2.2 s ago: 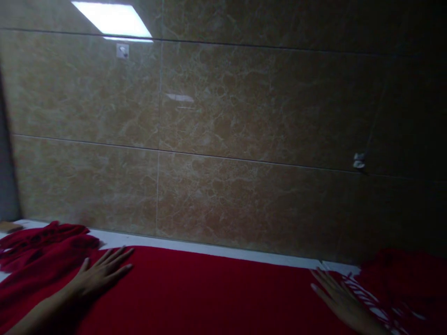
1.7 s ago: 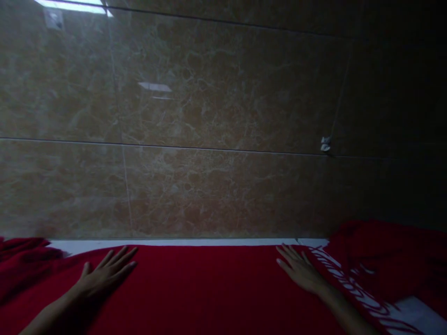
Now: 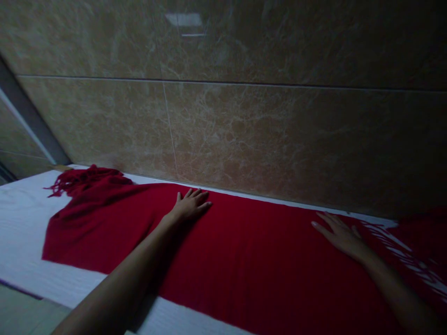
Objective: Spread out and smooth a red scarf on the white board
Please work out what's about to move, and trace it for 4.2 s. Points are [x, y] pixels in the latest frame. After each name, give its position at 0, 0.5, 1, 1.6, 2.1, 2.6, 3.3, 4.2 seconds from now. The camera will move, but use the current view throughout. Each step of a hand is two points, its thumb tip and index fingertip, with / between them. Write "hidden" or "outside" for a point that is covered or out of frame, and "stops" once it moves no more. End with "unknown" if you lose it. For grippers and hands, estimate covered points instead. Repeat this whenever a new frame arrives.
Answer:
red fringed scarf: [223, 256] [221, 256] [222, 252] [220, 252] [220, 252] [221, 252] [221, 252] [212, 253]
left hand: [211, 204]/[207, 194] [211, 203]/[207, 193] [210, 204]/[207, 193] [211, 204]/[206, 193] [209, 204]/[206, 192] [205, 198]/[204, 191] [201, 191]/[193, 199] [204, 193]/[196, 202]

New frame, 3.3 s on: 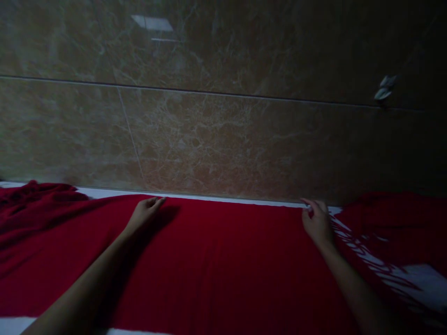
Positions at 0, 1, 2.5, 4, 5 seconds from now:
red fringed scarf: [189, 261] [181, 263] [191, 231] [194, 238] [193, 242]
right hand: [304, 208]/[299, 199] [287, 215]/[282, 215] [278, 216]/[274, 208] [273, 234]/[260, 217] [272, 227]/[265, 208]

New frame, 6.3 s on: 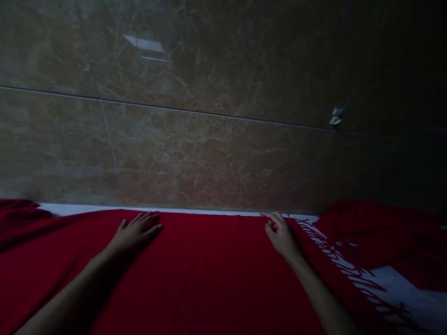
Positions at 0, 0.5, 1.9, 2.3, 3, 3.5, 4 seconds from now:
red fringed scarf: [171, 277] [172, 281] [173, 281] [173, 282] [172, 282] [172, 283] [169, 268]
right hand: [268, 224]/[259, 215] [268, 227]/[259, 219] [260, 228]/[255, 224] [259, 228]/[255, 224] [257, 228]/[254, 225] stops

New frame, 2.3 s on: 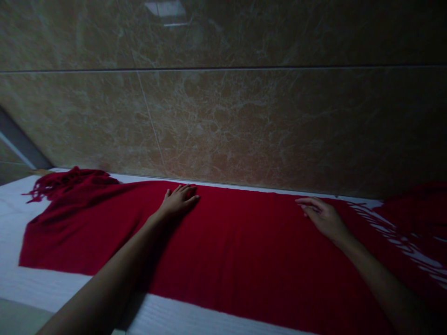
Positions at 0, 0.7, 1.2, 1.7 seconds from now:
red fringed scarf: [212, 245] [212, 245] [212, 245] [209, 234]

